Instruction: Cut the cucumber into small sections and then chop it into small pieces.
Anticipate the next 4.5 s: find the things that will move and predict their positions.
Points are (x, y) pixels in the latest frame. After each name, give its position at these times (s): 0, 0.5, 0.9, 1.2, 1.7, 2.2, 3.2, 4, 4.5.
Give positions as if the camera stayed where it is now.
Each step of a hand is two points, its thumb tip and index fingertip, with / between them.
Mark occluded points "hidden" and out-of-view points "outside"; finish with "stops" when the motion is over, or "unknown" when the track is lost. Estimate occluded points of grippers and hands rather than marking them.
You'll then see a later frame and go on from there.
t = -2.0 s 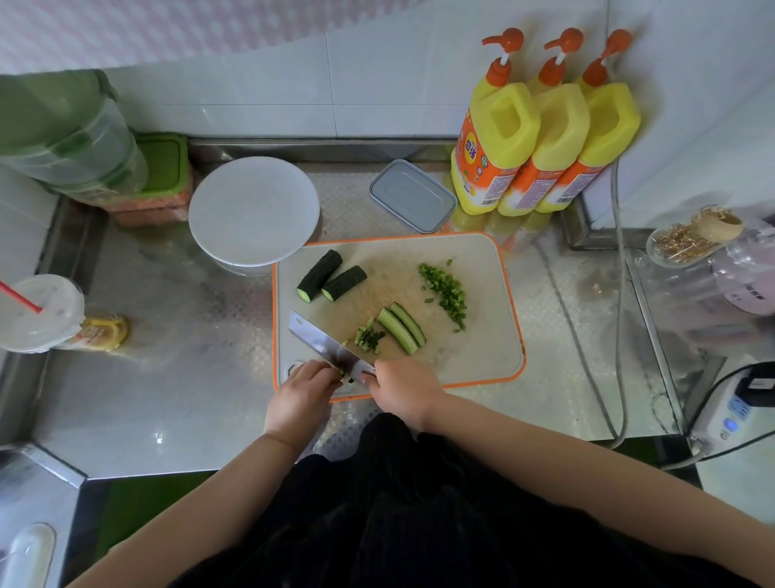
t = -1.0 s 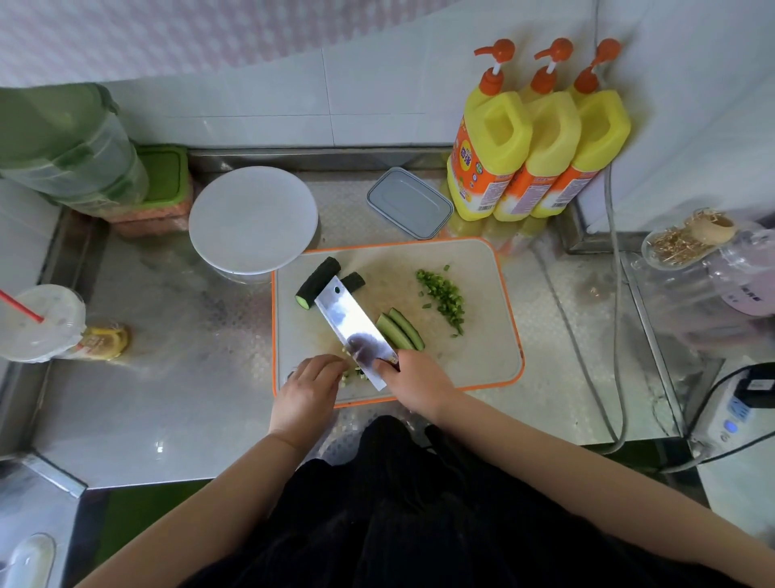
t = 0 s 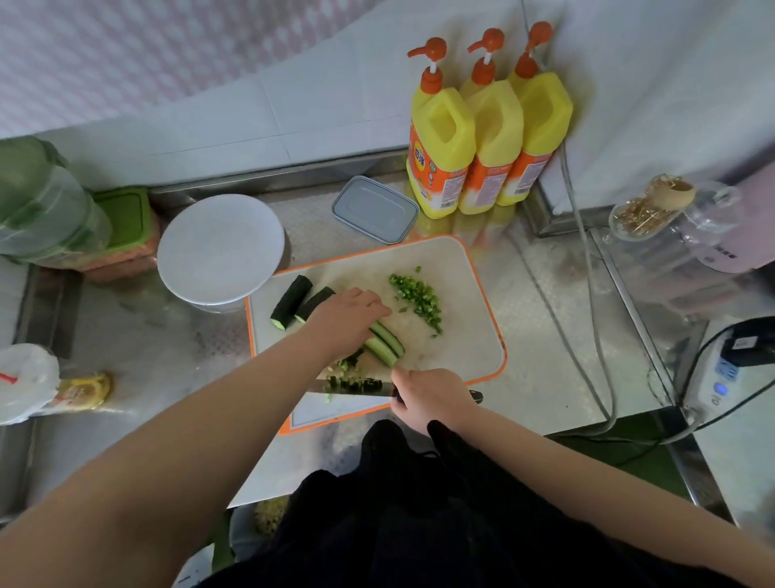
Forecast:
steel cleaver with black handle: (374, 388) (381, 391) (378, 392) (356, 393) (347, 392) (391, 341) (393, 355) (439, 365) (459, 352)
bunch of cucumber strips: (383, 342) (382, 348) (381, 348) (360, 294) (286, 296) (305, 345) (313, 362) (313, 362) hidden
pile of diced cucumber: (349, 360) (349, 360) (349, 360) (349, 360) (349, 360) (358, 348) (377, 323) (388, 317) (389, 326)
left hand: (372, 328)/(389, 306) (373, 344)/(385, 326) (373, 339)/(384, 332) (362, 296)/(361, 286) (294, 300)/(292, 303) (308, 349)/(306, 343) (422, 364)/(433, 334) (407, 343)/(408, 313) (386, 308)/(384, 289)
right hand: (395, 389)/(407, 385) (403, 396)/(414, 384) (396, 396)/(411, 388) (387, 396)/(407, 393) (376, 389)/(399, 398) (414, 349)/(429, 370) (422, 384)/(437, 361) (451, 402)/(475, 383) (480, 388)/(503, 382)

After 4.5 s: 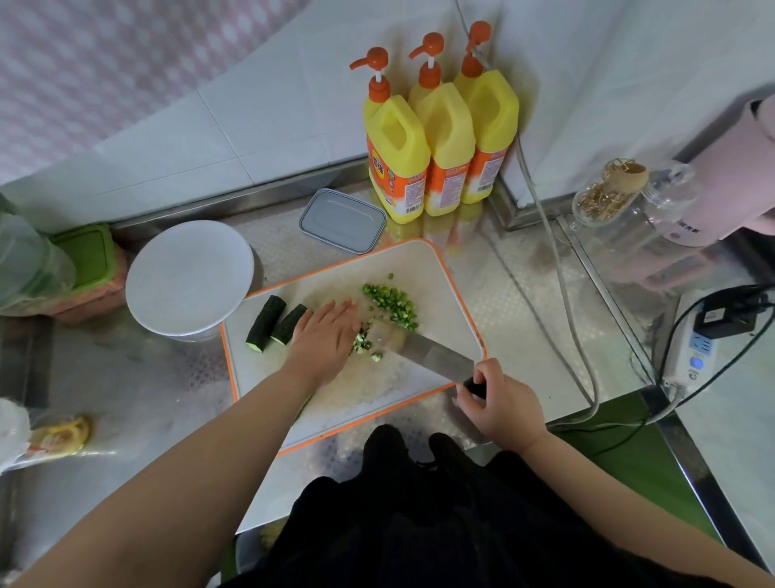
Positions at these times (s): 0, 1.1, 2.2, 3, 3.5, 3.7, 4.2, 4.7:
steel cleaver with black handle: (436, 356) (418, 345) (371, 343) (359, 354) (352, 355) (351, 356) (355, 356) (348, 359)
bunch of cucumber strips: hidden hidden (296, 392) (294, 398) (303, 397) (315, 399) (312, 385) (309, 387)
left hand: (358, 320)/(357, 300) (369, 329)/(369, 309) (289, 381)/(287, 366) (277, 398)/(289, 389) (312, 393)/(306, 379) (320, 396)/(323, 384) (309, 396)/(307, 385) (307, 388)/(308, 379)
right hand: (460, 390)/(481, 381) (442, 365)/(450, 380) (399, 362)/(404, 364) (388, 372)/(394, 373) (383, 371)/(389, 374) stops

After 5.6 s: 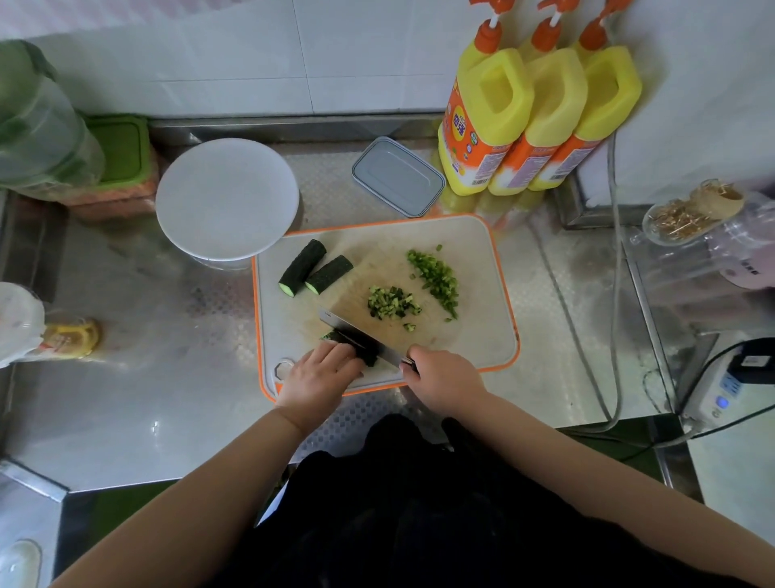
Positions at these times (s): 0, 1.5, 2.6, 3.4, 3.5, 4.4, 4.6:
steel cleaver with black handle: (373, 346) (368, 347) (359, 341) (353, 343) stops
left hand: (341, 378)/(356, 361) (353, 353)/(354, 354) (346, 356)/(348, 353) (346, 351)/(347, 353) (346, 351)/(345, 351) (341, 352)/(343, 353) (340, 353)/(342, 353)
right hand: (403, 361)/(417, 368) (406, 361)/(407, 368) (388, 355)/(404, 366) (385, 359)/(398, 371) (384, 357)/(400, 367) (383, 353)/(397, 362) (385, 354)/(395, 361)

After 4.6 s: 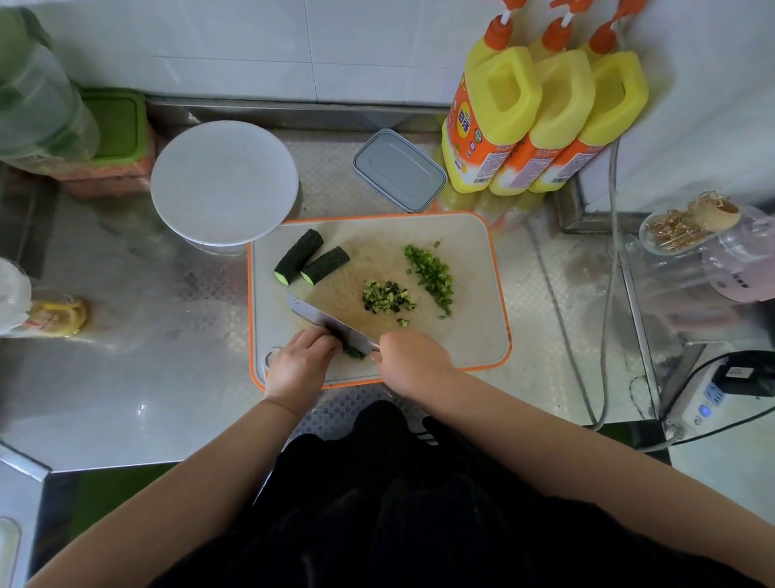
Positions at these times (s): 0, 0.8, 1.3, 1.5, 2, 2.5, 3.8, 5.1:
steel cleaver with black handle: (343, 332) (341, 334) (351, 347) (353, 348) (354, 340) (349, 330) (382, 308) (371, 334)
left hand: (332, 345)/(335, 345) (335, 345)/(335, 346) (371, 312)/(348, 326) (386, 314)/(345, 337) (390, 308)/(346, 338) (335, 344)/(348, 332) (346, 340)/(338, 327) (346, 349)/(341, 346)
right hand: (378, 348)/(387, 356) (369, 352)/(384, 361) (385, 362)/(385, 359) (387, 362)/(385, 358) (377, 348)/(387, 354) (379, 343)/(394, 356) (408, 332)/(430, 351) (401, 350)/(411, 358)

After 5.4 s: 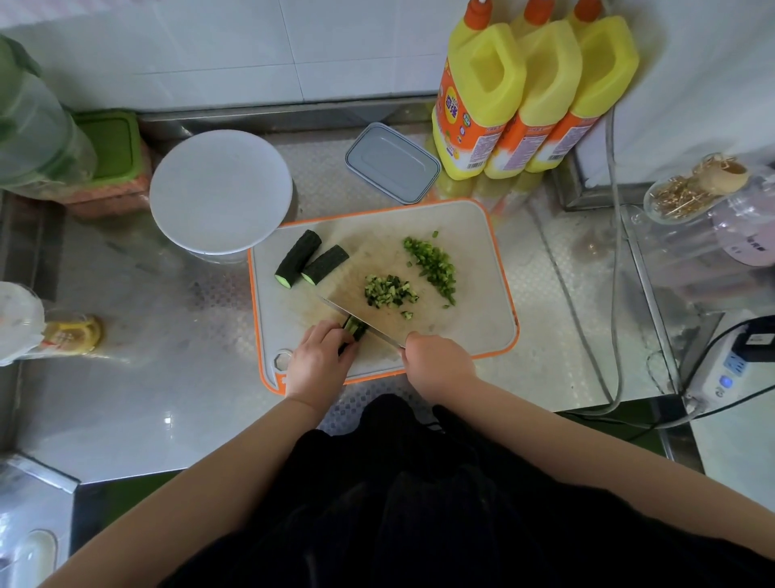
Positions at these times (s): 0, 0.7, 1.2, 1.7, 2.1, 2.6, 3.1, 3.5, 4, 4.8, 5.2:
steel cleaver with black handle: (373, 330) (369, 332) (375, 324) (367, 336) (364, 334) (369, 325) (358, 344) (368, 327) (356, 347) stops
bunch of cucumber strips: (351, 331) (350, 332) (349, 336) (350, 336) (348, 337) (346, 347) (344, 343) (346, 347) stops
left hand: (351, 345)/(347, 344) (348, 347)/(346, 344) (347, 347)/(347, 347) (347, 344)/(347, 346) (342, 352)/(340, 352) (342, 347)/(341, 350) (343, 355)/(342, 354) (345, 351)/(345, 355) (342, 358)/(336, 363) stops
right hand: (408, 349)/(415, 355) (408, 349)/(415, 351) (400, 343)/(415, 356) (400, 351)/(408, 355) (394, 348)/(410, 355) (394, 344)/(411, 357) (396, 354)/(405, 358) (392, 347)/(408, 358) (388, 357)/(399, 360) (383, 360)/(397, 368) (383, 359)/(395, 370)

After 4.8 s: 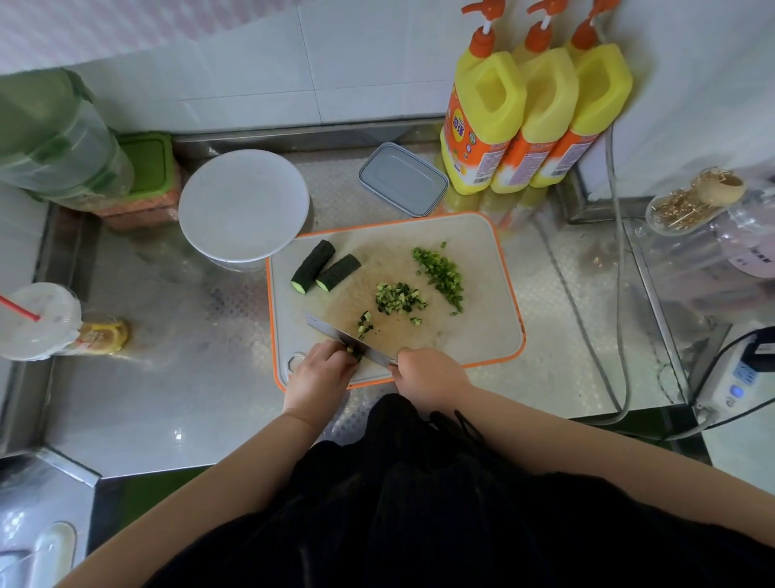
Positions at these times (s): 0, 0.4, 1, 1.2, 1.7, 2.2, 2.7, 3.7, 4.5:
right hand: (392, 362)/(405, 370) (392, 362)/(403, 374) (388, 359)/(402, 368) (393, 370)/(401, 377) (393, 357)/(408, 366) (391, 370)/(401, 378) (390, 363)/(407, 371) (385, 364)/(401, 372) (383, 375)/(396, 386)

